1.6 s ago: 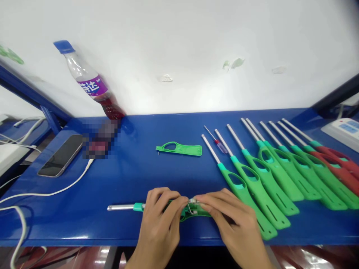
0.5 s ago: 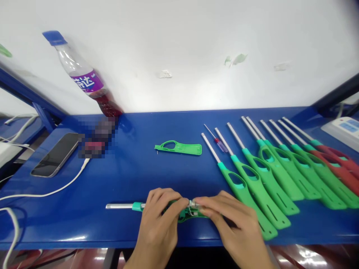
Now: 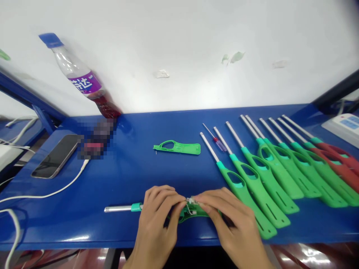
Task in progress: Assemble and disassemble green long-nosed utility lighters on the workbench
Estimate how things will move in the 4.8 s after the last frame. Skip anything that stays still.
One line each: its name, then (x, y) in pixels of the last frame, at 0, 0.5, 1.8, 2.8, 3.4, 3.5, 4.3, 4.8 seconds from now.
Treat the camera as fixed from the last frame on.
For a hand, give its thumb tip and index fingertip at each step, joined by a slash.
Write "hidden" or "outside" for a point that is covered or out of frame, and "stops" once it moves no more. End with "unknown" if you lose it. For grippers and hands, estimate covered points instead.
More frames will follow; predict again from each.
green long-nosed lighter body: (183, 211) (183, 211) (177, 211) (170, 211) stops
left hand: (179, 199)/(186, 202) (178, 201)/(187, 205) (175, 219)/(176, 201) (145, 213)/(158, 206) (138, 215)/(157, 204) (139, 214)/(158, 203) (140, 212)/(159, 203) (141, 211)/(161, 203)
right hand: (207, 203)/(195, 202) (207, 206)/(194, 203) (205, 208)/(205, 203) (203, 208)/(201, 202) stops

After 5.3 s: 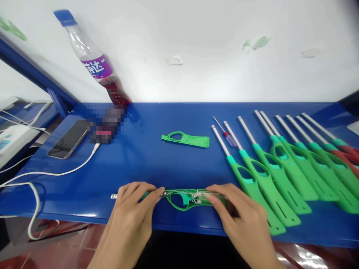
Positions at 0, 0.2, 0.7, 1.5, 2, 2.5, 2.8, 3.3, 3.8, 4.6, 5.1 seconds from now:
green long-nosed lighter body: (178, 197) (178, 196) (183, 196) (180, 196) (180, 196) (181, 196) (180, 195) (180, 196) (181, 195) (180, 196) (171, 203)
green lighter casing cover: (186, 139) (186, 139) (186, 139) (186, 139) (186, 139) (186, 139) (186, 139) (186, 139) (186, 139) (183, 139) (205, 165)
left hand: (153, 195)/(165, 189) (163, 197)/(169, 188) (176, 203)/(182, 191) (186, 210)/(188, 192) (177, 211)/(189, 195) (181, 208)/(190, 195) (181, 208)/(189, 193) (171, 212)/(193, 195) (172, 213)/(192, 198) (174, 211)/(193, 198) (146, 221)/(162, 211)
right hand: (211, 197)/(209, 192) (211, 196)/(208, 192) (213, 194)/(207, 188) (215, 192)/(205, 187) (214, 195)/(203, 188) (216, 198)/(203, 191) (222, 196)/(203, 190) (222, 196)/(201, 189) (218, 197)/(201, 190) (197, 153)/(186, 137) (221, 164)/(202, 151)

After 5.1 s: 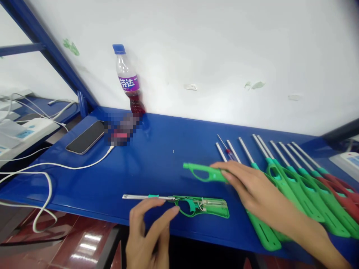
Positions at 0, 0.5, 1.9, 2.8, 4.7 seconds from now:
green long-nosed lighter body: (183, 203) (184, 204) (181, 202) (182, 198) (190, 188)
green lighter casing cover: (212, 174) (203, 207) (198, 205) (199, 201) (203, 189)
left hand: (158, 218)/(177, 208) (167, 204)/(181, 191) (156, 200)/(177, 190) (163, 196)/(178, 187) (181, 187)/(187, 188)
right hand: (227, 174)/(212, 161) (213, 221)/(203, 194) (208, 213)/(198, 192) (210, 205)/(197, 188) (219, 196)/(201, 181)

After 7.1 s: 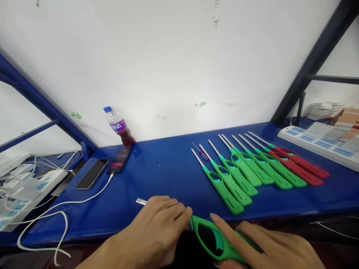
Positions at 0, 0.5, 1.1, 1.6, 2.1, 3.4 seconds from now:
green long-nosed lighter body: (199, 228) (197, 231) (170, 203) (162, 183) (165, 185) (164, 177)
green lighter casing cover: (225, 245) (223, 247) (183, 205) (173, 182) (177, 183) (176, 176)
left hand: (173, 224)/(192, 223) (171, 226)/(188, 227) (158, 200)/(166, 192) (149, 187)/(158, 177) (164, 166)/(161, 161) (171, 159)/(170, 166)

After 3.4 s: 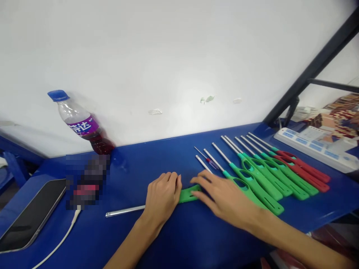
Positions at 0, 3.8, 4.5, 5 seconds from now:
green lighter casing cover: (184, 196) (197, 188) stops
tiny silver screw: hidden (195, 187) (205, 200) (205, 201)
left hand: (178, 175)/(175, 184) (197, 184)/(197, 188) (207, 198)/(203, 194) (203, 199)/(210, 194)

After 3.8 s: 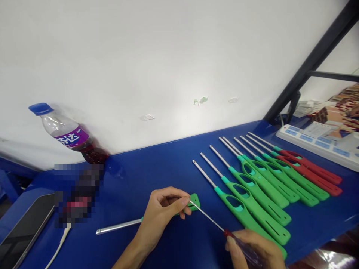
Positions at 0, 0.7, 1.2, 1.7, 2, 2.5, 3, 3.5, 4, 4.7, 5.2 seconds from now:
green lighter casing cover: (192, 202) (192, 202) (192, 202) (192, 202) (161, 212) (191, 207) (194, 208) (159, 210) (194, 208) stops
small screwdriver with purple and red handle: hidden hidden hidden (220, 238) (209, 205) (206, 192) (204, 186) (195, 189) (198, 191) (201, 189) (203, 191)
tiny silver screw: (190, 200) (199, 216) (200, 215) hidden hidden hidden hidden hidden hidden hidden hidden
left hand: (191, 197)/(191, 201) (201, 214)/(198, 207) (199, 213)/(206, 206) (195, 212)/(207, 199) (196, 203)/(203, 200) (194, 197)/(199, 194) (194, 199)/(200, 192) (192, 200)/(200, 195) (191, 198)/(200, 202) stops

